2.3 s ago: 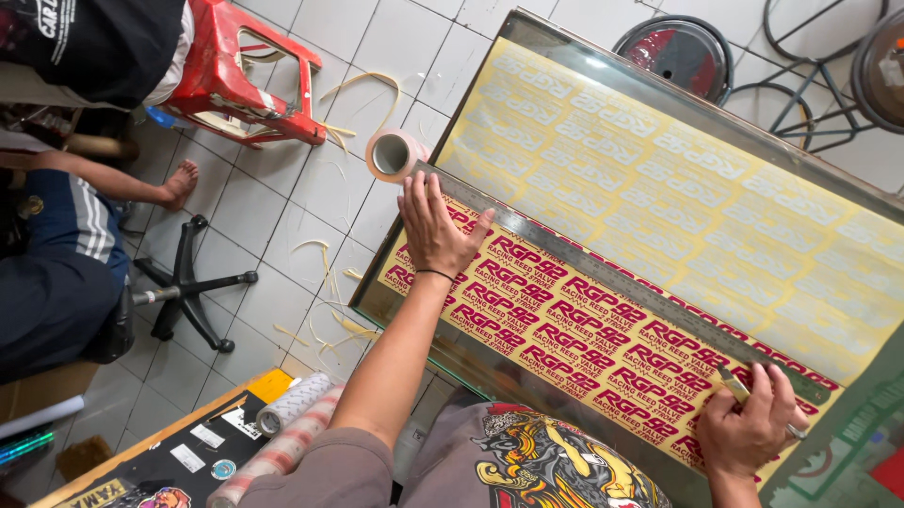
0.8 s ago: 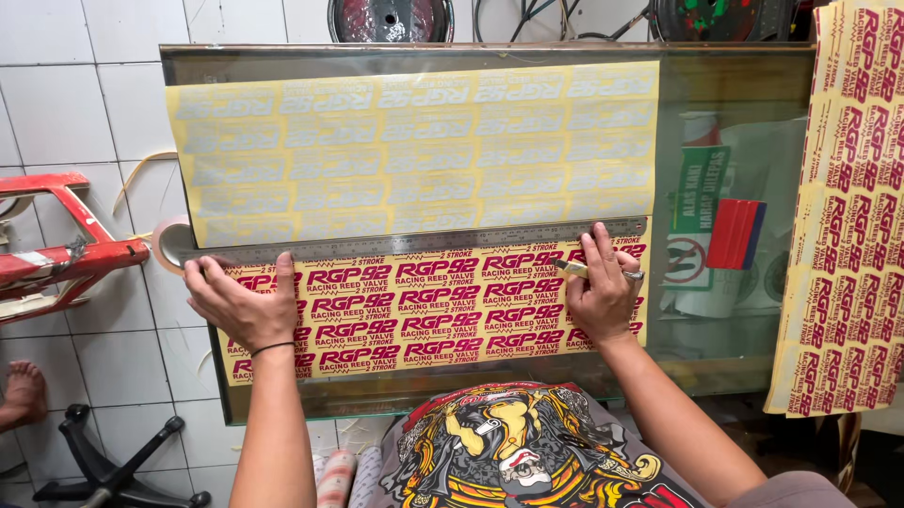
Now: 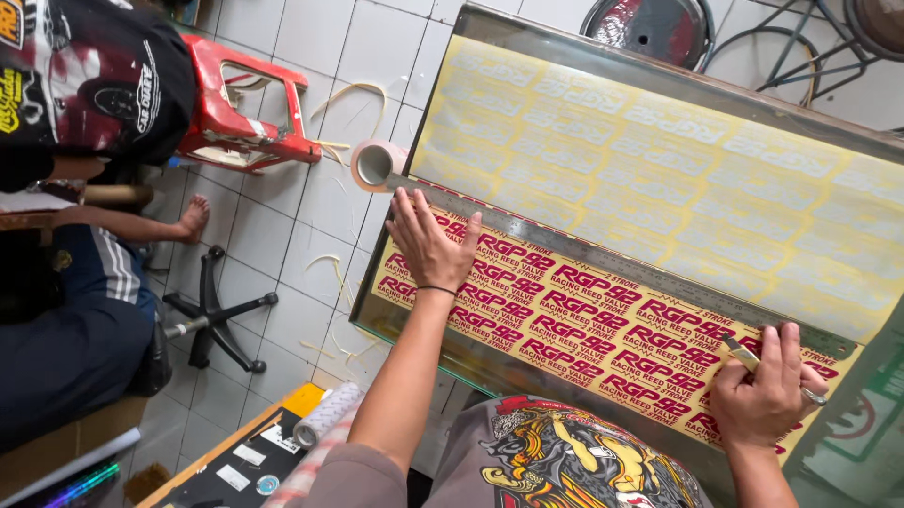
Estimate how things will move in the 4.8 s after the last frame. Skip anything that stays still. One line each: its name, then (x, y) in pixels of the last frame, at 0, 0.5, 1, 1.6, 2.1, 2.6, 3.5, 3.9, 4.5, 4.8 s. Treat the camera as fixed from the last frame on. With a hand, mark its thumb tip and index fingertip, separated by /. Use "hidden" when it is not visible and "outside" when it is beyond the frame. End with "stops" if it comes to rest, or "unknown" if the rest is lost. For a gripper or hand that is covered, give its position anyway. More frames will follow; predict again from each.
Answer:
long steel ruler: (621, 264) (621, 266) (619, 265) (609, 260) (556, 260) (552, 246) (607, 270) (639, 289) (656, 286) (656, 284)
yellow craft knife: (747, 358) (747, 358) (747, 360) (765, 354) (513, 190) (441, 178) (527, 213) (524, 202) stops
left hand: (478, 223)/(417, 196) (479, 224)/(416, 197) (479, 225)/(416, 195) (482, 223)/(415, 195) (481, 222)/(417, 195) (482, 220)/(415, 191) (481, 214)/(421, 191) (558, 249)/(494, 226) (603, 266)/(504, 225) (603, 264)/(504, 224)
right hand: (753, 370)/(769, 337) (752, 371)/(771, 338) (750, 372)/(771, 339) (760, 362)/(789, 334) (526, 225)/(519, 201) (448, 195)/(460, 197) (539, 235)/(545, 235) (543, 218)/(554, 216) (548, 218)/(556, 222) (550, 218)/(559, 223)

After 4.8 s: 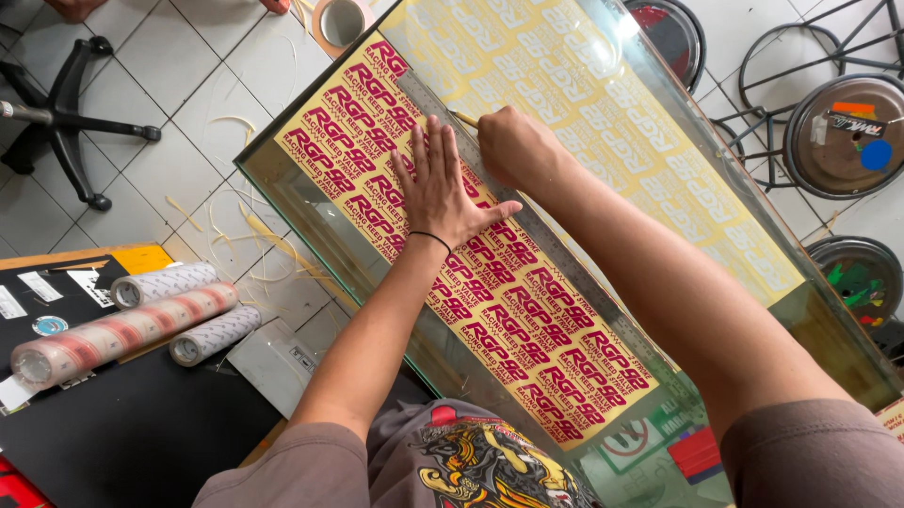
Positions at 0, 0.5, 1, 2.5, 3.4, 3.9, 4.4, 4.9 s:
long steel ruler: (554, 254) (551, 249) (541, 243) (570, 271) (576, 274) (588, 284) (577, 296) (577, 296)
yellow craft knife: (473, 123) (472, 124) (542, 216) (573, 240) (669, 360) (742, 387) (796, 289) (793, 282)
yellow sheet of white stickers: (593, 138) (593, 138) (593, 138) (593, 138) (593, 138) (593, 138) (573, 171) (585, 164)
left hand: (520, 215)/(449, 134) (519, 217)/(450, 134) (526, 218)/(452, 139) (605, 321)/(542, 242) (612, 320)/(543, 245) (611, 331)/(545, 249) (602, 455)/(546, 361) outside
right hand: (493, 152)/(499, 163) (491, 155)/(494, 164) (548, 251)/(554, 247) (588, 264)/(588, 272) (675, 395)/(676, 380) (719, 414)/(737, 412) (743, 283)/(758, 313) (722, 275)/(773, 308)

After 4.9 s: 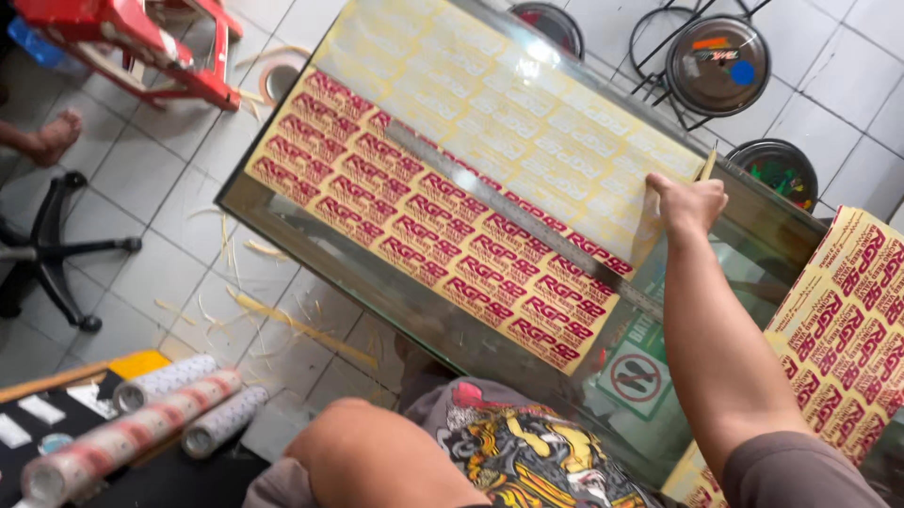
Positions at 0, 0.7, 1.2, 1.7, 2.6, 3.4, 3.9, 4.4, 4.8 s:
long steel ruler: (516, 212) (516, 212) (516, 212) (516, 212) (516, 212) (546, 227) (532, 151) (657, 183) (689, 238)
yellow craft knife: (706, 168) (706, 178) hidden hidden (730, 414) (648, 271) (643, 221) (627, 348) (602, 397)
yellow sheet of white stickers: (508, 124) (513, 127) (564, 105) (903, 279) (838, 327) (802, 342) stops
left hand: (485, 324)/(431, 302) (352, 152)/(367, 171) (389, 192)/(371, 159) (400, 187)/(381, 155) (415, 195)/(398, 163) (472, 263)/(457, 221) (444, 195)/(437, 170) (392, 101)/(386, 105) outside
right hand: (651, 182)/(703, 197) (650, 183)/(689, 210) (767, 131)/(770, 113) outside (711, 418)/(743, 436) (636, 309)/(657, 297) (610, 257)/(638, 227) (597, 342)/(612, 352) (580, 380)/(593, 395)

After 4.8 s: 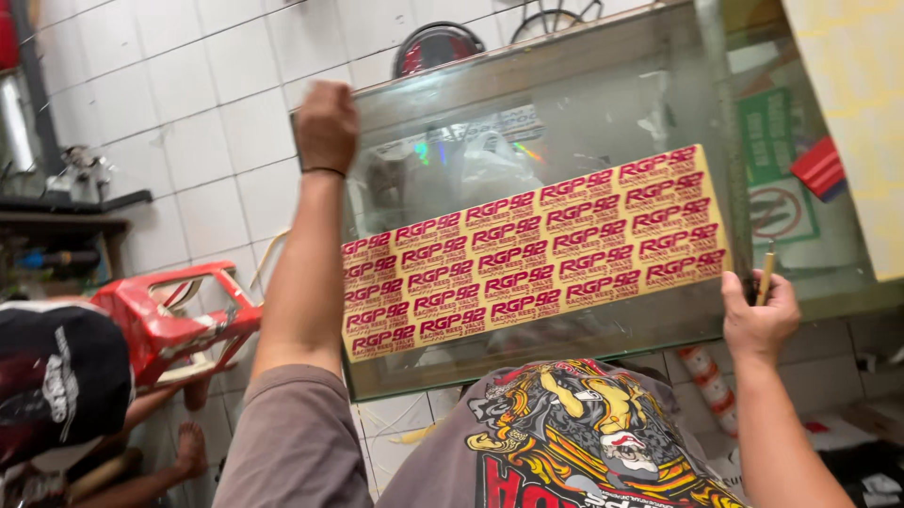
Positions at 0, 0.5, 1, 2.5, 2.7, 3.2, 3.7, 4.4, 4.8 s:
long steel ruler: (723, 106) (719, 128) (695, 154) (695, 185) stops
yellow craft knife: (766, 278) (760, 292) (746, 288) (782, 258) stops
left hand: (340, 105)/(349, 106) (508, 183)/(510, 164) (572, 226)/(568, 183) (723, 219)/(694, 157) stops
right hand: (734, 281)/(756, 283) (727, 299)/(753, 297) (714, 301)/(744, 297) (741, 293)/(799, 249) stops

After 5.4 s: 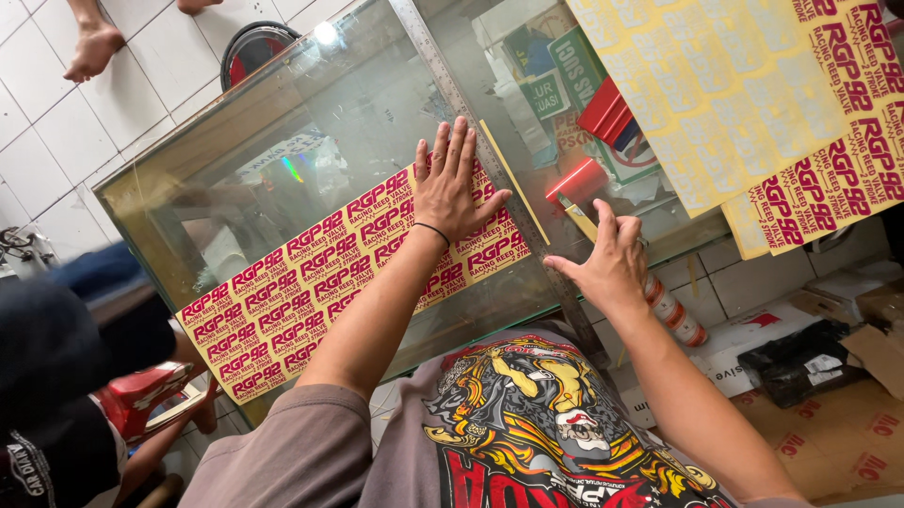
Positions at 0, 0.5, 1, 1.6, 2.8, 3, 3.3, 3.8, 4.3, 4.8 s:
long steel ruler: (492, 162) (492, 163) (493, 164) (491, 161) (488, 165) (489, 171) (491, 166) (557, 116) (468, 128) (344, 315)
yellow craft knife: (582, 222) (583, 222) (583, 222) (581, 221) (541, 223) (575, 278) (589, 297) (674, 237) (621, 208) (487, 265)
thin yellow paper strip: (514, 182) (514, 182) (514, 182) (514, 182) (514, 182) (514, 182) (514, 182) (562, 184) (505, 326) hidden
left hand: (513, 200)/(474, 138) (513, 201)/(474, 138) (513, 201)/(474, 139) (520, 218)/(475, 139) (520, 225)/(474, 140) (520, 229)/(472, 142) (521, 230)/(470, 148) (567, 246)/(550, 200) (466, 374)/(473, 365) (386, 458)/(391, 457)
right hand: (548, 269)/(600, 208) (548, 269)/(599, 208) (547, 269)/(600, 208) (547, 272)/(601, 209) (549, 249)/(546, 235) (574, 299)/(570, 280) (567, 332)/(591, 303) (659, 270)/(680, 235) (611, 242)/(622, 203) (504, 294)/(490, 261)

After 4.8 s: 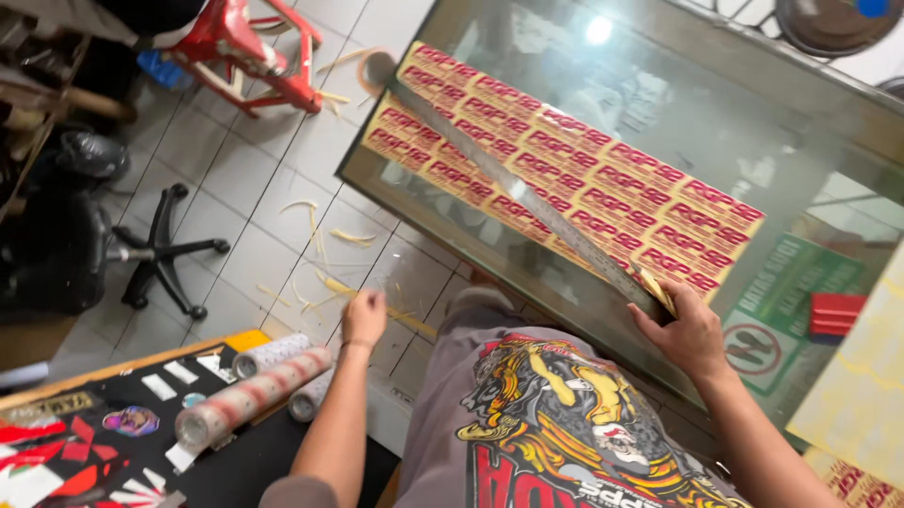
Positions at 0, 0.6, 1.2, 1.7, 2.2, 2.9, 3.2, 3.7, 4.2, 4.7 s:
long steel ruler: (520, 193) (595, 161) (823, 211) (851, 189) (844, 186) (839, 187) (839, 192) (760, 165) (779, 154) (724, 154)
yellow craft knife: (655, 289) (693, 302) (757, 359) (756, 346) (754, 336) (754, 332) (755, 342) (733, 330) (733, 322) (685, 308)
yellow sheet of red RGP stickers: (558, 183) (561, 183) (564, 193) (550, 184) (546, 174) outside (474, 6) (507, 127) (519, 152) (530, 159)
left hand: (384, 301)/(381, 304) (404, 91)/(385, 73) (451, 73)/(424, 51) (447, 73)/(441, 50) (542, 127)/(525, 123) (417, 5)/(390, 32) (444, 71)/(448, 93) (486, 176)/(486, 178) (520, 217)/(525, 223) (606, 222)/(595, 221)
right hand: (636, 317)/(662, 290) (667, 318)/(698, 305) (732, 349)/(749, 368) (745, 345)/(759, 360) (734, 336)/(751, 351) (737, 332)/(752, 347) (731, 348)/(756, 362) (715, 334)/(742, 331) (714, 327)/(742, 325) (663, 313)/(684, 312)

